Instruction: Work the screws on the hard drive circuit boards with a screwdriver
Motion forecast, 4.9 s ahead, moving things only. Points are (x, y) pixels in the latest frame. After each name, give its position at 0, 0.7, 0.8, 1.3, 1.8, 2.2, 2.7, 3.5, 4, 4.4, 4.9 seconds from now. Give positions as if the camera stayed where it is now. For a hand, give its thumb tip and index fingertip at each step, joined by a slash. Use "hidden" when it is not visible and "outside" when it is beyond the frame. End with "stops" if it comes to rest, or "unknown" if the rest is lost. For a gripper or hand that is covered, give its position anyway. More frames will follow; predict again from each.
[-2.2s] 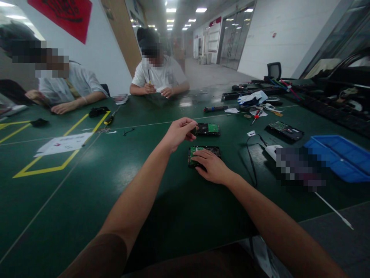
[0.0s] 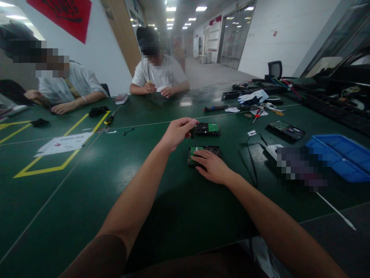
left hand: (197, 121)/(199, 125) (196, 121)/(196, 125) (196, 122)/(196, 125) (196, 121)/(197, 125) (195, 122)/(197, 124) (192, 121)/(193, 119) (197, 120)/(197, 124) (193, 122)/(197, 123) (197, 121)/(197, 125) (194, 122)/(197, 125) (191, 122)/(192, 121)

